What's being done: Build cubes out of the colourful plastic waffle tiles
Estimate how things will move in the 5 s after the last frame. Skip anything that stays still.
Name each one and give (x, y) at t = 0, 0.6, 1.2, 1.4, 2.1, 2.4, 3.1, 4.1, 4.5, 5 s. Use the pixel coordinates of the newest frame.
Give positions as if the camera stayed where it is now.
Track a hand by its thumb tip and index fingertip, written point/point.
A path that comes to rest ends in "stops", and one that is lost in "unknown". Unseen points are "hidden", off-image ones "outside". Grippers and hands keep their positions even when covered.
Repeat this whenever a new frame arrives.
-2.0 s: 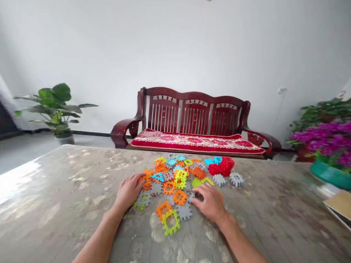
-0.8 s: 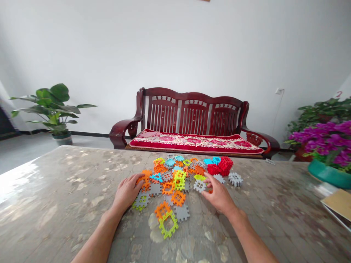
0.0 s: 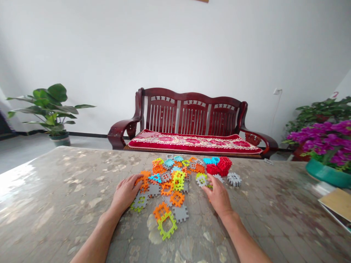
gray window waffle tile: (201, 180) (201, 181) (199, 185) (200, 185) (201, 182) (200, 183) (200, 183) (219, 172) (235, 173) (233, 176)
right hand: (206, 186)/(207, 175) (203, 188)/(204, 175) (207, 186)/(197, 180) (208, 184)/(197, 180) (205, 185)/(203, 175) (202, 188)/(202, 176) (199, 187)/(203, 173) (219, 176)/(225, 167) (236, 177)/(246, 168) (234, 179)/(243, 172)

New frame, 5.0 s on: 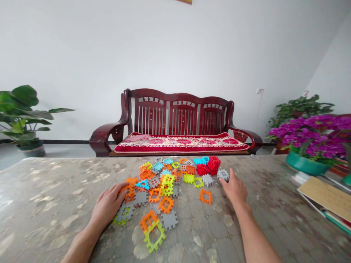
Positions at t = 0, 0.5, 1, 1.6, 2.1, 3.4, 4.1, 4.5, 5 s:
right hand: (223, 178)/(232, 170) (222, 178)/(226, 171) (218, 178)/(224, 171) (219, 177)/(225, 171) (197, 182)/(195, 172) unknown

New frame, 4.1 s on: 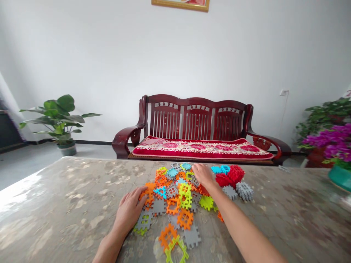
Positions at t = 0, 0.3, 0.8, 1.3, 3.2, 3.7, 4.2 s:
left hand: (145, 195)/(148, 190) (144, 194)/(147, 188) (146, 194)/(148, 186) (145, 194)/(146, 186) (145, 182)/(145, 176) (148, 190)/(150, 186) (150, 192)/(152, 186)
right hand: (194, 166)/(192, 168) (177, 164)/(177, 162) (176, 168)/(174, 171) (193, 175)/(191, 173) (213, 200)/(209, 191) (204, 209)/(197, 197) (205, 202)/(200, 204)

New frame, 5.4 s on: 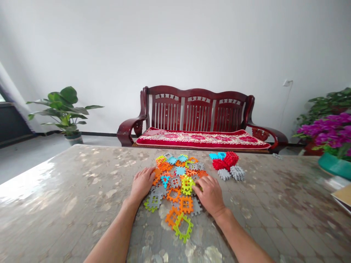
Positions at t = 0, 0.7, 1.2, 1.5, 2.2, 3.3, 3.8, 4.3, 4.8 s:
solid gray waffle tile: hidden hidden hidden (178, 206) (178, 206) hidden (185, 178) (181, 173) (181, 173)
solid gray waffle tile: (196, 207) (196, 207) (196, 207) (196, 207) (196, 207) (196, 207) (196, 207) (201, 224) (190, 194)
lime green arch frame tile: (183, 227) (183, 227) (183, 227) (183, 227) (183, 227) (183, 219) (184, 171) (183, 168) (183, 168)
orange frame waffle tile: (174, 218) (174, 218) (174, 218) (174, 218) (174, 218) (175, 218) (183, 170) hidden hidden
orange window waffle tile: (186, 205) (186, 204) (187, 197) (187, 201) (187, 175) (185, 173) hidden hidden hidden
right hand: (195, 187)/(197, 187) (188, 212)/(182, 198) (194, 202)/(180, 189) (189, 207)/(180, 194) (195, 175)/(189, 166) (183, 216)/(176, 207) (184, 166)/(184, 158) (212, 240)/(203, 216) (196, 199)/(192, 190)

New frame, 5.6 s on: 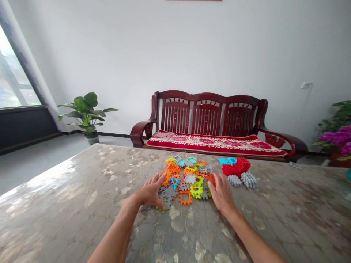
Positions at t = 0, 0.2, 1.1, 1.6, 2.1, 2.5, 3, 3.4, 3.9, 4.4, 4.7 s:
gray window waffle tile: (184, 186) (184, 186) (184, 186) (184, 186) (186, 182) (188, 185) (222, 175) (219, 179) (219, 180) (249, 173) (249, 175)
lime green window waffle tile: (163, 204) (165, 203) (169, 196) stops
left hand: (162, 211)/(165, 175) (167, 200)/(164, 174) (169, 184)/(168, 175) (169, 185)/(167, 183) (175, 186)/(185, 184) (178, 185)/(187, 185) (156, 171)/(154, 165) (159, 173)/(159, 171) stops
right hand: (210, 183)/(213, 176) (210, 181)/(211, 176) (212, 182)/(210, 176) (212, 182)/(210, 176) (203, 186)/(200, 187) (191, 186)/(191, 181) (228, 175)/(224, 171) (222, 181)/(221, 175) (217, 185)/(218, 175) (248, 177)/(253, 170) (250, 178)/(255, 173)

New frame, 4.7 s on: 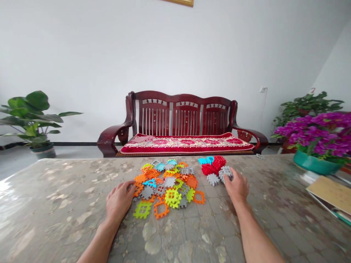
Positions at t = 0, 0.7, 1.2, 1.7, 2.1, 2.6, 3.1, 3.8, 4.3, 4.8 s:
solid gray waffle tile: (169, 182) (169, 182) (169, 182) (169, 182) (169, 182) (169, 182) (169, 184) (169, 180) (176, 186) (193, 175)
left hand: (133, 186)/(134, 183) (133, 186)/(135, 183) (134, 187)/(137, 184) (148, 193)/(145, 187) (148, 195)/(146, 186) (158, 191)/(167, 182) (168, 190)/(170, 189) (167, 180)/(165, 184) (173, 184)/(169, 188) (152, 172)/(154, 173)
right hand: (226, 174)/(231, 169) (225, 176)/(231, 170) (215, 176)/(215, 168) (198, 187)/(193, 181) (198, 188)/(192, 183) (197, 188)/(190, 186) (197, 188)/(189, 187) (192, 187)/(186, 178) (182, 193)/(179, 177) (196, 180)/(194, 170)

